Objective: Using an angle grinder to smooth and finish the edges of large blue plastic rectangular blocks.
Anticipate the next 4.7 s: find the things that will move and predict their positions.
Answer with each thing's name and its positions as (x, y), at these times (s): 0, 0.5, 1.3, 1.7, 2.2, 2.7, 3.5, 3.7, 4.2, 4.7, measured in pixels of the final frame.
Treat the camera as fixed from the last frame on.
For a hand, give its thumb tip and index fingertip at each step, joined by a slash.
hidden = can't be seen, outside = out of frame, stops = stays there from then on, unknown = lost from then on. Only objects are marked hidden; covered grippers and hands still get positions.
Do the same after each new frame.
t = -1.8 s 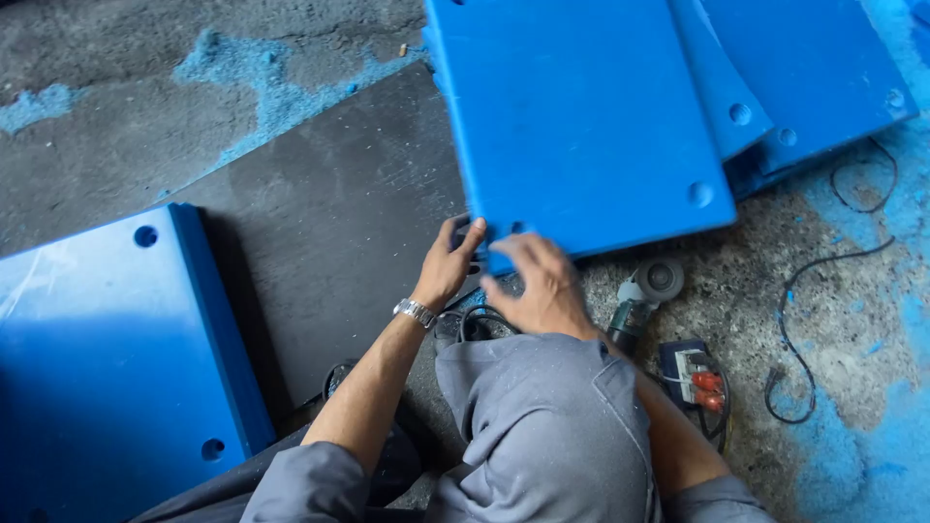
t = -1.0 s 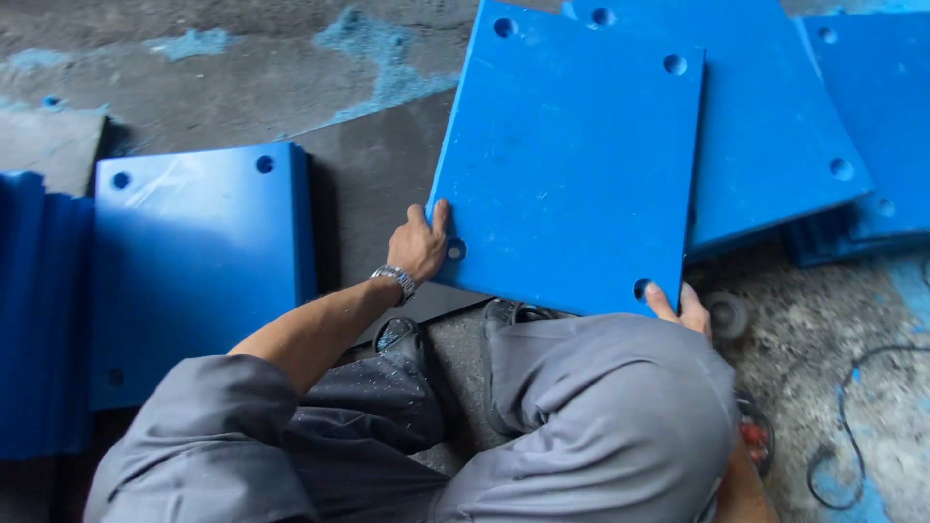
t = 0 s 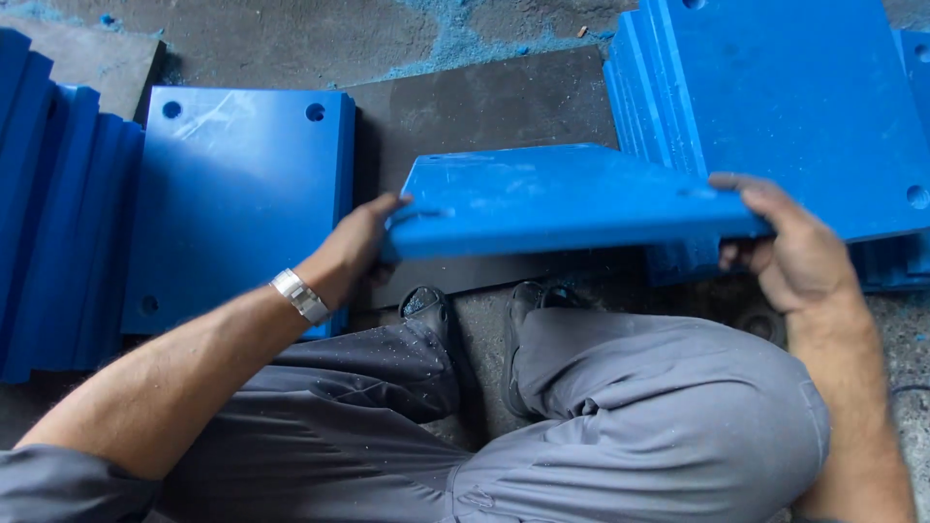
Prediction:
blue plastic block with corner holes: (545, 196) (542, 104) (534, 102) (527, 90) (397, 100) (401, 115) (510, 158) (531, 162) (501, 162) (490, 161)
corded angle grinder: (759, 328) (759, 328) (759, 328) (759, 328) (759, 328) (759, 328) (759, 328) (759, 328) (690, 361) (724, 358)
left hand: (403, 193)/(399, 244) (435, 80)/(382, 104) (413, 110)/(371, 62) (455, 91)/(413, 16) (399, 74)/outside (220, 47)/outside (450, 174)/(435, 123) (521, 162)/(504, 122) (497, 159)/(473, 114) (498, 159)/(474, 121)
right hand: (746, 198)/(715, 191) (742, 28)/(743, 29) (747, 49)/(736, 46) (736, 39)/(709, 42) (538, 166)/(546, 131) (608, 127)/(608, 88) (608, 164)/(630, 104) (584, 248)/(608, 220) (641, 360)/(687, 386) (676, 364)/(716, 377)

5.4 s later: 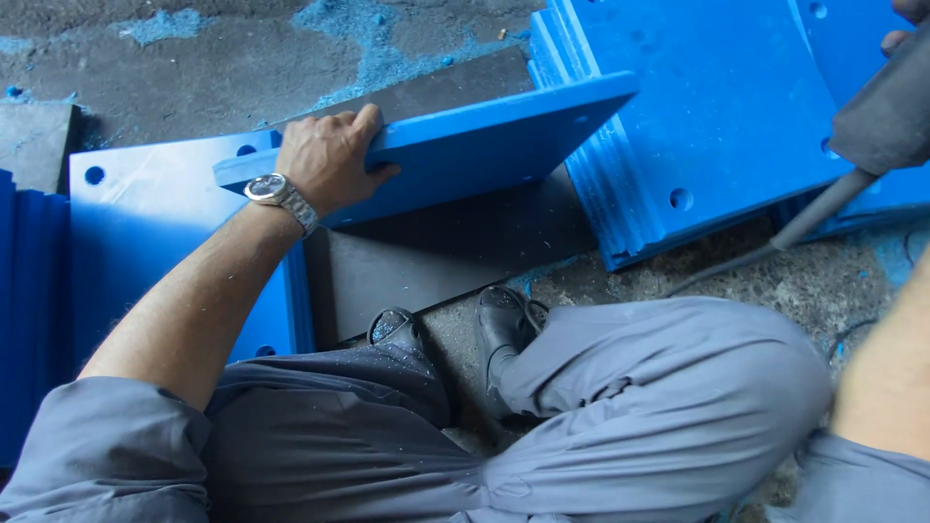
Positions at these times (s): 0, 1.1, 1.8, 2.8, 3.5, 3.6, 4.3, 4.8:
blue plastic block with corner holes: (436, 160) (441, 160) (440, 164) (431, 155) (416, 156) (410, 157) (426, 145) (439, 145)
corded angle grinder: (894, 94) (665, 201) (654, 195) (512, 205) (484, 196) (510, 189) (435, 202) (325, 219)
left hand: (394, 171)/(365, 132) (395, 192)/(374, 157) (396, 196)/(374, 161) (377, 194)/(344, 160) (324, 199)/(289, 166) (321, 199)/(284, 162) (293, 192)/(271, 165) (290, 192)/(273, 165)
right hand: outside/(900, 40) (653, 219)/(634, 211) (643, 211)/(627, 204) (506, 235)/(507, 228) (481, 220)/(484, 220) (501, 206)/(502, 210) (432, 224)/(443, 217) (345, 244)/(363, 234)

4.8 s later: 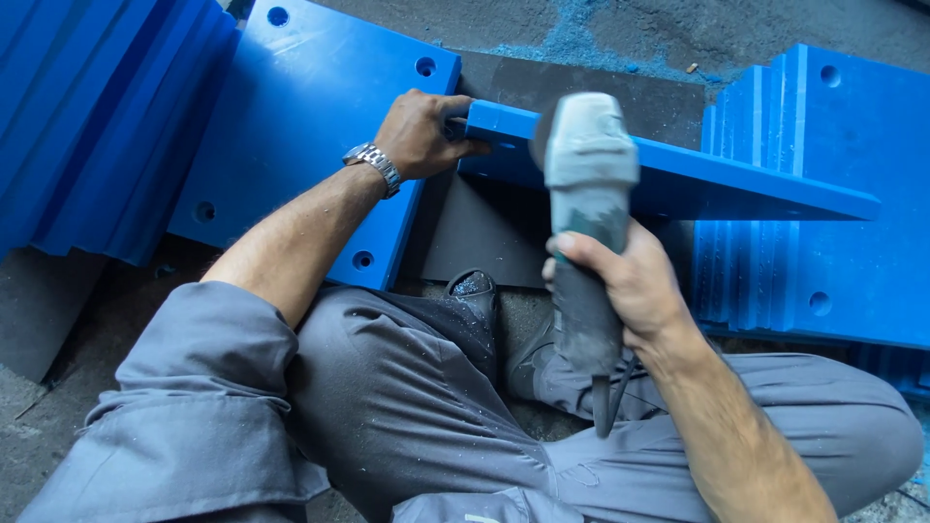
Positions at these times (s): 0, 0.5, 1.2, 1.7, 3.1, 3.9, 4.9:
blue plastic block with corner holes: (647, 177) (647, 181) (646, 185) (671, 188) (638, 191) (655, 191) (651, 182)
corded angle grinder: (589, 221) (532, 205) (539, 220) (610, 228) outside (620, 248) outside
left hand: (479, 145)/(478, 112) (475, 148)/(479, 111) (477, 156)/(479, 116) (477, 155)/(481, 116) (485, 168)/(494, 139) (484, 167)/(483, 126) (523, 150)/(526, 112)
right hand: (563, 241)/(564, 234) (521, 233)/(530, 216) (542, 241)/(549, 227) (594, 247)/(586, 242) (839, 291)/(781, 288) (546, 241)/(526, 238) outside

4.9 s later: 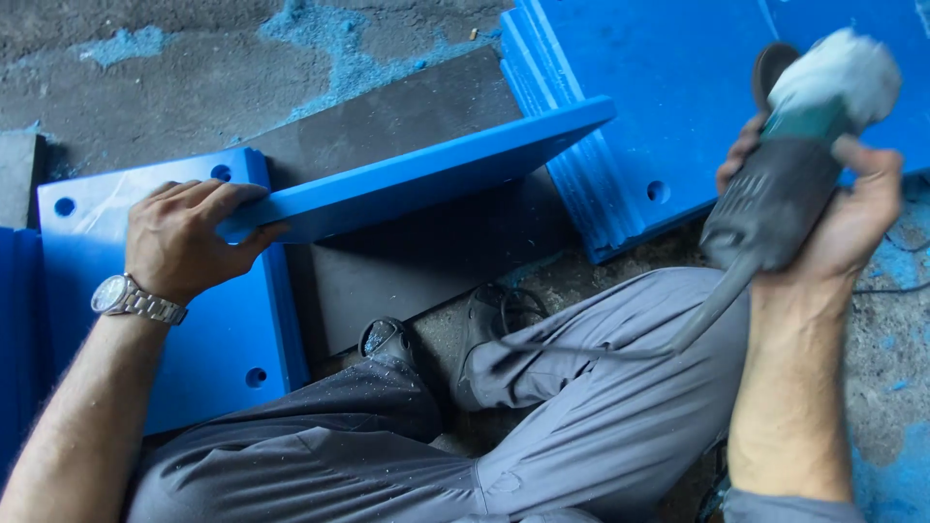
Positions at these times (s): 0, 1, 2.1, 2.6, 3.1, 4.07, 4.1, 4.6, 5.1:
blue plastic block with corner holes: (418, 182) (450, 179) (465, 155) (440, 110) (486, 118) (389, 136) (394, 131) (426, 133) (428, 134)
corded angle grinder: (802, 145) (699, 139) (695, 120) stops
left hand: (278, 227)/(255, 196) (329, 236)/(301, 207) (348, 197)/(315, 164) (297, 191)/(257, 168) (332, 203)/(314, 171) (285, 140)/(245, 125) (289, 137)/(251, 122) (342, 156)/(298, 125) (326, 158)/(283, 133)
right hand: (849, 158)/(773, 113) (672, 185)/(729, 136) (643, 55)/(594, 90) outside/(608, 18) (264, 164)/(341, 120) outside/(551, 22) outside/(552, 17) outside/(575, 39) (731, 137)/(766, 145)

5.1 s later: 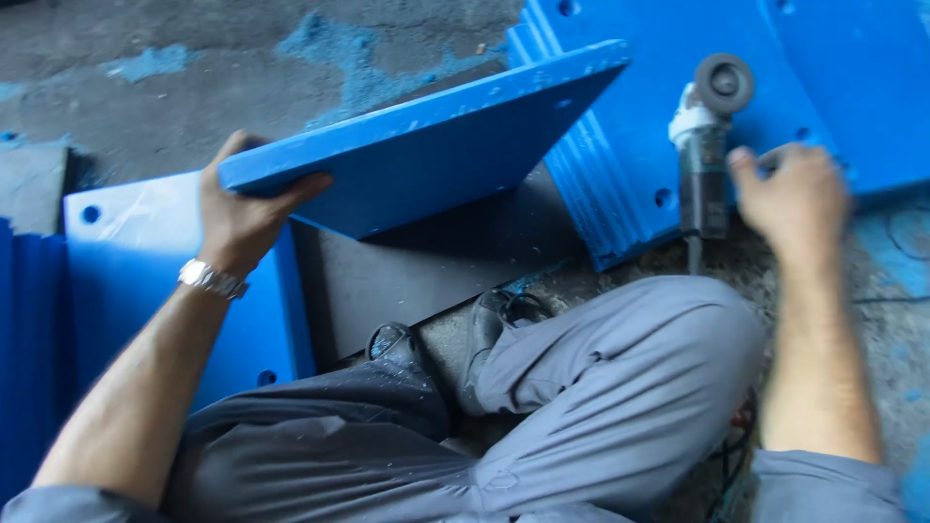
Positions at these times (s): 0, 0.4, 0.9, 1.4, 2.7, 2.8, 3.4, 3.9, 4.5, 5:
blue plastic block with corner holes: (429, 160) (434, 163) (432, 164) (434, 171) (461, 209) stops
corded angle grinder: (703, 148) (707, 142) (728, 115) (903, 77) (705, 252) (702, 257) (686, 261) (667, 279) (516, 330) (429, 360)
left hand: (327, 184)/(286, 160) (327, 209)/(291, 181) (330, 209)/(290, 184) (327, 221)/(292, 187) (330, 281)/(316, 253) (328, 281)/(313, 252) (335, 284)/(319, 254) (339, 283)/(313, 260) (350, 285)/(323, 254) (354, 279)/(333, 247)
right hand: (737, 160)/(774, 168) (661, 181)/(732, 162) (704, 152)/(729, 134) outside (684, 288)/(671, 243) (681, 291)/(670, 241) (683, 289)/(665, 255) (676, 298)/(661, 267) (614, 316)/(614, 274) (570, 339)/(567, 295)

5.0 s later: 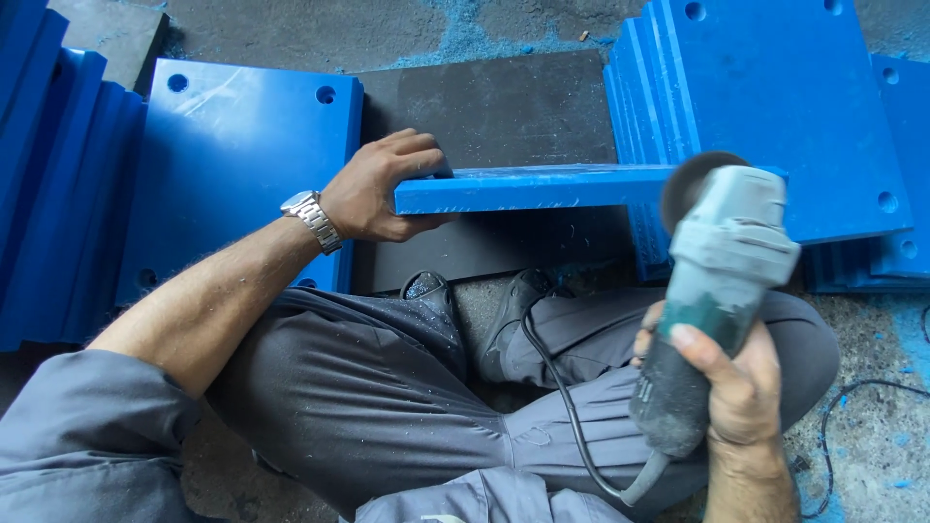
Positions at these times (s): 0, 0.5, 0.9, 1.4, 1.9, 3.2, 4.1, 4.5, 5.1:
blue plastic block with corner holes: (574, 187) (580, 186) (583, 187) (588, 192) (586, 190) (587, 191) (560, 203) (576, 189) (580, 189)
corded angle grinder: (712, 299) (669, 305) (554, 299) (526, 302) (562, 308) (680, 323) (518, 364) (505, 364) (460, 334)
left hand: (448, 222)/(436, 184) (447, 222)/(435, 180) (441, 223)/(437, 181) (441, 226)/(438, 178) (448, 225)/(445, 171) (447, 232)/(450, 177) (415, 212)/(415, 166) (430, 220)/(429, 164) (441, 235)/(427, 163)
right hand: (681, 334)/(672, 294) (639, 347)/(627, 314) (527, 353)/(537, 292) (501, 365)/(510, 303) (535, 362)/(533, 328) (658, 359)/(652, 312) (510, 429)/(496, 361) (501, 433)/(490, 353) (453, 382)/(448, 325)

